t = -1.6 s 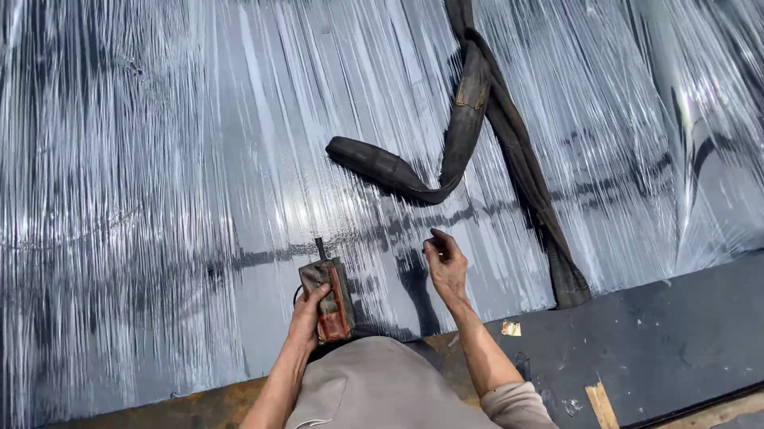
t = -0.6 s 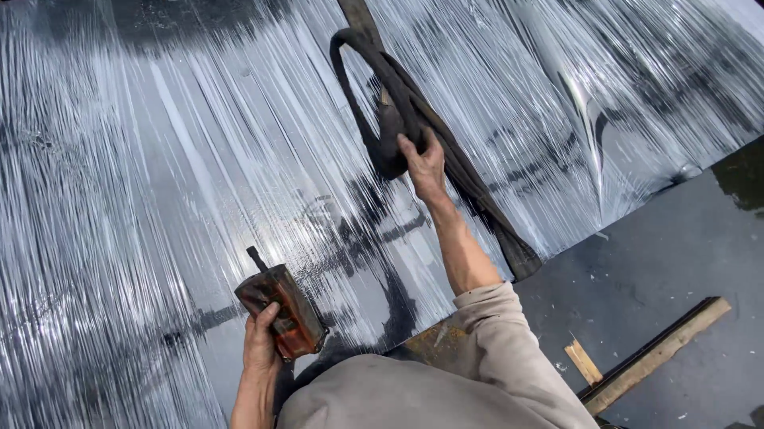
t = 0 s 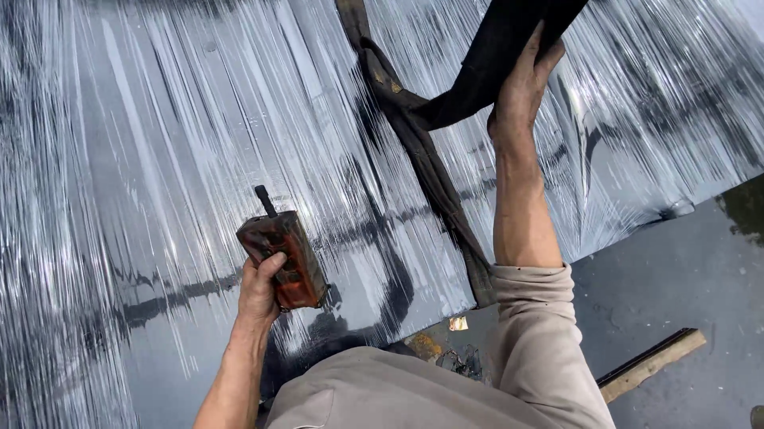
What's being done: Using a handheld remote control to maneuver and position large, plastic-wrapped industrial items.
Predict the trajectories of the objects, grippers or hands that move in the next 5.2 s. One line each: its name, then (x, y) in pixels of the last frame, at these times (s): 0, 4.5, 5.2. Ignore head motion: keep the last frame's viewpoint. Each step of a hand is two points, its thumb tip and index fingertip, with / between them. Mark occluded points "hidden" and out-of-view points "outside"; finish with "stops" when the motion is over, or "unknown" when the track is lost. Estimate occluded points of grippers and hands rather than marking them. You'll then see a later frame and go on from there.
black lifting sling: (424, 117) (420, 71) (449, 69)
right hand: (538, 41)/(543, 28) outside unknown

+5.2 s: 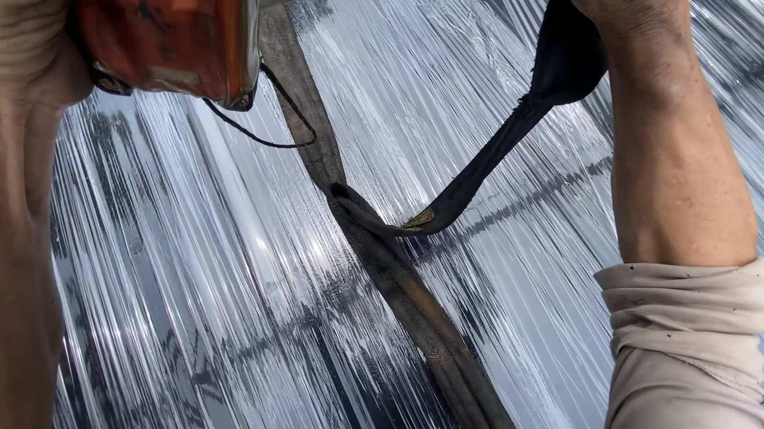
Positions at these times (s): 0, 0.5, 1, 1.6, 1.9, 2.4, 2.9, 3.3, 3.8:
orange handheld remote control: hidden (216, 146) outside outside outside outside outside outside outside
black lifting sling: (391, 260) (391, 301) (345, 293) (322, 228) (299, 200) (278, 212) (298, 282) (315, 304) (312, 313)

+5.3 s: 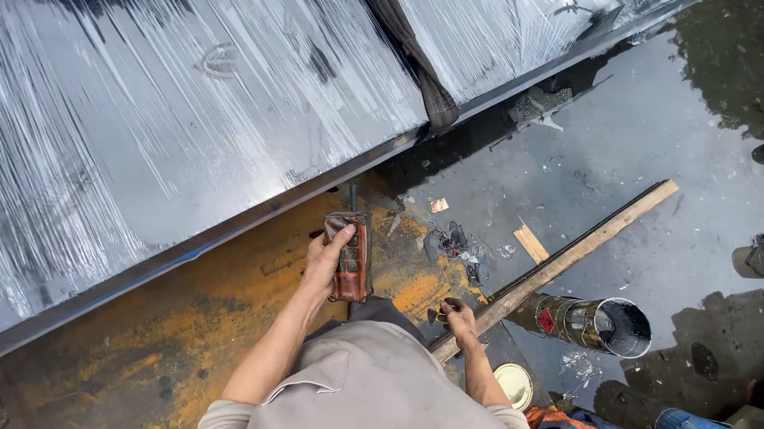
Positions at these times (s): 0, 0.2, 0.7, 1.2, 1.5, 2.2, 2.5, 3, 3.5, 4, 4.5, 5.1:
orange handheld remote control: (349, 256) (333, 290) (316, 344) (323, 344) (322, 334) (365, 258) (367, 250) (367, 238) (357, 235) stops
black lifting sling: (418, 62) (418, 62) (418, 62) (418, 62) (418, 62) (436, 108) (436, 108) (418, 86) (409, 77) (401, 73) (395, 23) (411, 60)
large gray plastic-wrapped slab: (239, 101) (239, 101) (239, 101) (239, 101) (239, 101) (301, 131) (302, 132) (306, 101) (298, 91) (271, 118) (265, 102) (290, 104)
left hand: (349, 230)/(351, 235) (333, 264)/(336, 266) (310, 319)/(317, 320) (320, 320)/(325, 317) (322, 308)/(323, 307) (358, 238)/(358, 243) (362, 230)/(362, 236) (362, 217)/(361, 224) (352, 213)/(353, 223) (359, 210)/(363, 218) (352, 209)/(358, 212) (355, 212)/(360, 218)
right hand: (442, 301)/(443, 299) (427, 313)/(429, 307) (422, 338)/(425, 330) (418, 306)/(426, 292) (420, 263)/(439, 246) (419, 143)/(456, 128) (420, 145)/(455, 124) (416, 141)/(450, 122) (414, 138)/(450, 120) (418, 138)/(453, 118) (428, 136)/(466, 117) (427, 141)/(461, 124)

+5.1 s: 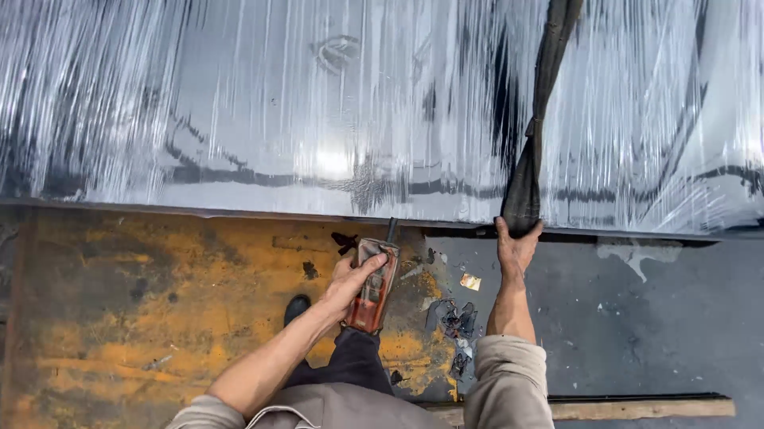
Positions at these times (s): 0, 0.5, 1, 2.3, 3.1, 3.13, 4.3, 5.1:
orange handheld remote control: (371, 286) (390, 278) (372, 272) (301, 341) (242, 391) (236, 393) (184, 389) (201, 386)
black lifting sling: (535, 131) (523, 141) (513, 137) (508, 189) (508, 189) (508, 189) hidden hidden
large gray plastic-wrapped slab: (382, 107) (438, 100) (428, 94) (136, 188) stops
left hand: (381, 261)/(381, 266) (401, 251)/(395, 258) (380, 245)/(372, 253) (317, 316)/(317, 318) (256, 370)/(262, 366) (251, 369)/(258, 366) (190, 367)/(204, 361) (209, 367)/(217, 361)
right hand: (498, 220)/(544, 223) (492, 211)/(534, 213) (485, 210)/(530, 211) (357, 363)/(383, 347) (318, 426)/(340, 410) (312, 426)/(335, 409) (240, 428)/(270, 401) outside/(289, 413)

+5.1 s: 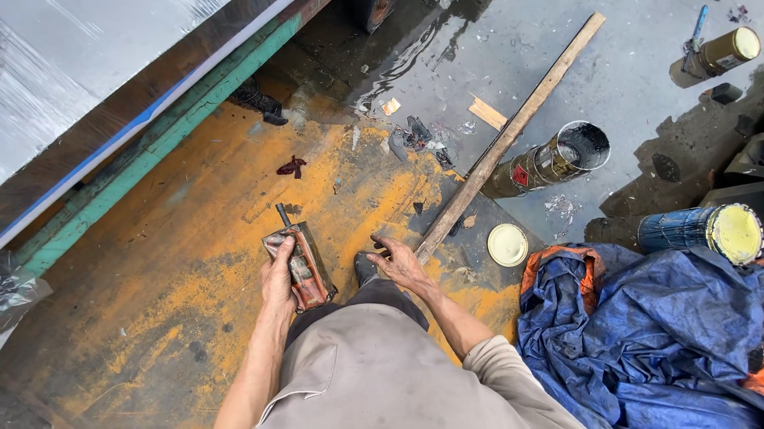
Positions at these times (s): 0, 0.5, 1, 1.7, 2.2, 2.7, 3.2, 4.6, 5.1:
orange handheld remote control: (300, 267) (310, 266) (341, 281) (387, 312) (397, 359) (362, 349) (339, 366) (301, 325) (320, 325)
left hand: (289, 244)/(294, 250) (306, 240)/(310, 247) (352, 256)/(350, 260) (410, 297)/(403, 296) (423, 344)/(412, 344) (380, 328)/(375, 334) (351, 344)/(350, 340) (289, 343)/(312, 297) (303, 343)/(335, 297)
right hand: (368, 256)/(373, 236) (395, 278)/(403, 262) (414, 312)/(426, 300) outside outside outside outside/(436, 426) outside outside

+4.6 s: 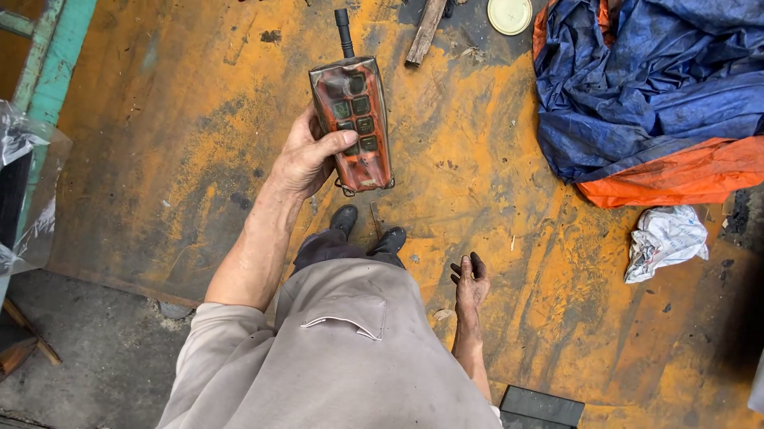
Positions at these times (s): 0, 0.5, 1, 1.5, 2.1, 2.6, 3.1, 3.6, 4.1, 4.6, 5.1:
orange handheld remote control: (353, 124) (371, 117) (409, 139) (461, 214) (510, 323) (614, 323) (710, 314) (708, 315) (712, 322) (668, 300) (624, 290)
black rectangular block: hidden hidden hidden hidden hidden hidden hidden hidden outside (750, 346) (754, 358)
left hand: (351, 136)/(351, 99) (364, 131)/(374, 91) (402, 148)/(417, 113) (450, 225)/(474, 194) (510, 324)/(533, 317) (620, 325)/(611, 323) (718, 313)/(707, 309) (715, 316)/(701, 312) (716, 324)/(708, 318) (677, 301)/(661, 295) (635, 291)/(616, 282)
right hand: (465, 258)/(474, 253) (437, 281)/(446, 278) (428, 286)/(437, 286) (427, 313)/(433, 314) (509, 346)/(514, 344) (592, 382)/(588, 390) (667, 373)/(673, 400) (711, 347)/(731, 366) (711, 351)/(742, 369) (708, 356)/(743, 357) (727, 359)/(732, 369)

